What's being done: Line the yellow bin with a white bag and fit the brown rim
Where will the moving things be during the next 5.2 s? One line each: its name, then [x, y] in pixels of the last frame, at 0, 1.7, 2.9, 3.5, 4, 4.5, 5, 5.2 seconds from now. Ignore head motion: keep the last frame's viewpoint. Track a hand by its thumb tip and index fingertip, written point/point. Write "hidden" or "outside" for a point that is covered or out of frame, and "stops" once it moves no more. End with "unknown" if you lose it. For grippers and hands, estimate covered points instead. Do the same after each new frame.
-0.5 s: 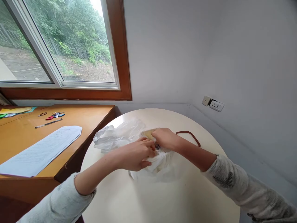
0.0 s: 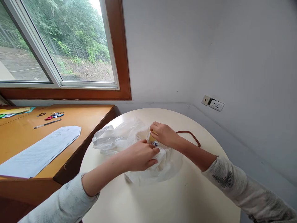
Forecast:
brown plastic rim: [188, 139] [188, 139] [188, 139] [187, 142] [188, 142] [163, 130] [155, 140] [156, 141]
left hand: [156, 161]/[152, 159] [152, 171]/[153, 161] [153, 170]/[138, 142] [150, 166]/[145, 147] [148, 163]/[137, 141] [132, 143]/[126, 127] [142, 145]/[146, 137] [142, 146]/[146, 140]
right hand: [154, 131]/[153, 134] [153, 156]/[151, 154] [171, 135]/[165, 133] [184, 146]/[184, 148] [183, 148]/[180, 145] [176, 147]/[164, 140] [167, 161]/[154, 155] [171, 145]/[164, 136]

